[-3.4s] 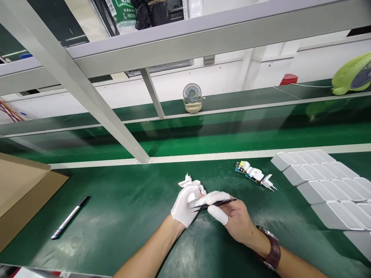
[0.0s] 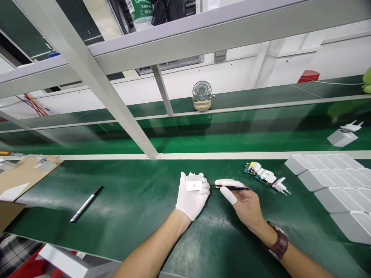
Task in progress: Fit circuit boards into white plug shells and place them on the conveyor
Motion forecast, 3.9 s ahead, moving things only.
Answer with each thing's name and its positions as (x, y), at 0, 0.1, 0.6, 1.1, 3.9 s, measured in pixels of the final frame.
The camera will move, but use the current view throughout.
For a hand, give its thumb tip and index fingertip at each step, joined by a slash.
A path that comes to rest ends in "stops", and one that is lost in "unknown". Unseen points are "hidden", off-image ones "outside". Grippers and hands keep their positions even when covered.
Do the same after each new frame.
white plug shell: (194, 185) (195, 184) (210, 186) hidden hidden
circuit board with wired plug cap: (192, 176) (193, 175) (207, 177) (209, 185) hidden
black tweezers: (230, 188) (229, 187) (220, 170) (192, 183) (129, 181)
blue-handled pliers: (54, 55) (54, 55) (54, 55) (54, 55) (169, 157)
left hand: (186, 171)/(201, 175) (187, 169)/(202, 174) (210, 186)/(201, 161) (207, 193)/(210, 193) (171, 199)/(176, 199)
right hand: (223, 190)/(219, 183) (224, 189)/(220, 182) (235, 182)/(231, 166) (218, 218)/(217, 202) unknown

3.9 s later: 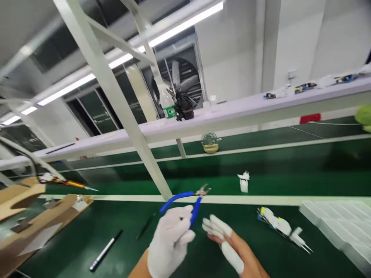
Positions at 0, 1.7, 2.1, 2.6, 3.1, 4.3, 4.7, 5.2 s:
white plug shell: hidden hidden (232, 269) (230, 263) (224, 260) outside outside outside
circuit board with wired plug cap: hidden hidden (236, 276) (232, 259) (227, 256) (239, 272) (240, 276) (239, 277)
blue-handled pliers: (190, 201) (265, 277) (275, 244) (265, 267) (267, 276) outside outside outside

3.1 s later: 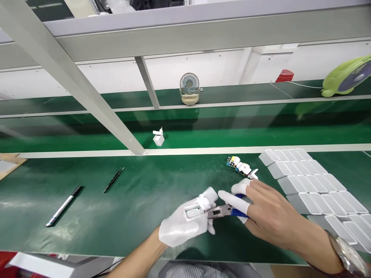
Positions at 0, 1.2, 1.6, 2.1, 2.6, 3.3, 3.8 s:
white plug shell: (195, 212) (206, 227) (207, 230) (206, 232) (209, 236) (211, 239) (213, 251)
circuit board with wired plug cap: (199, 208) (208, 217) (209, 219) (208, 221) (211, 224) (213, 227) (214, 240)
blue-handled pliers: (228, 210) (226, 216) (225, 218) (223, 220) (226, 222) (230, 226) (234, 235)
left hand: (206, 230)/(220, 209) (227, 262)/(224, 217) (230, 265)/(227, 225) (228, 267)/(224, 229) (231, 265)/(213, 236) (232, 267)/(222, 239) (223, 273)/(220, 250)
right hand: (247, 203)/(221, 197) (230, 223)/(233, 220) (228, 226)/(237, 224) (227, 223)/(239, 227) (228, 226)/(240, 229) (233, 227)/(247, 231) (244, 244)/(247, 240)

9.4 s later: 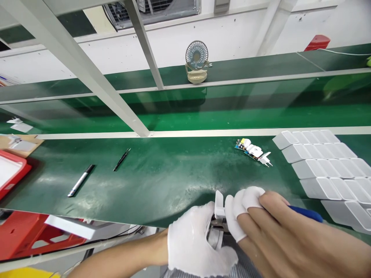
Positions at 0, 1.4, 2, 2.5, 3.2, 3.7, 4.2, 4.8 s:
white plug shell: (215, 236) (217, 233) (224, 253) (224, 252) hidden hidden hidden (182, 172)
circuit board with wired plug cap: (217, 220) (219, 219) (226, 234) (225, 233) (220, 192) (218, 175) (210, 169) (210, 165)
blue-handled pliers: (245, 222) (244, 221) (250, 240) (250, 235) (248, 196) (247, 174) (236, 171) (235, 174)
left hand: (231, 254)/(229, 226) (237, 254)/(231, 232) (239, 276)/(249, 250) (237, 268)/(241, 251) (180, 230)/(177, 229) (203, 193)/(200, 161) (211, 167)/(212, 162) (222, 179)/(227, 178)
right hand: (249, 236)/(248, 230) (252, 228)/(259, 232) (261, 242)/(269, 247) (263, 240)/(265, 242) unknown

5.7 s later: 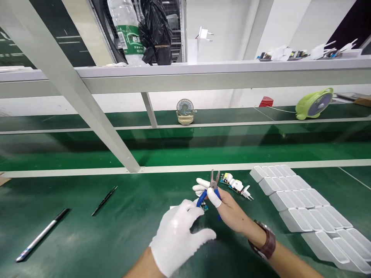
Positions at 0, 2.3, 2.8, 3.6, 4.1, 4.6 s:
circuit board with wired plug cap: (203, 205) (203, 205) (203, 205) (203, 205) (206, 198) (209, 207)
blue-handled pliers: (210, 193) (70, 63) (70, 63) hidden hidden hidden
right hand: (206, 190)/(196, 186) (215, 205)/(210, 208) (215, 203)/(214, 203) (211, 209)/(211, 206) (211, 204)/(211, 208) (217, 215)/(215, 207)

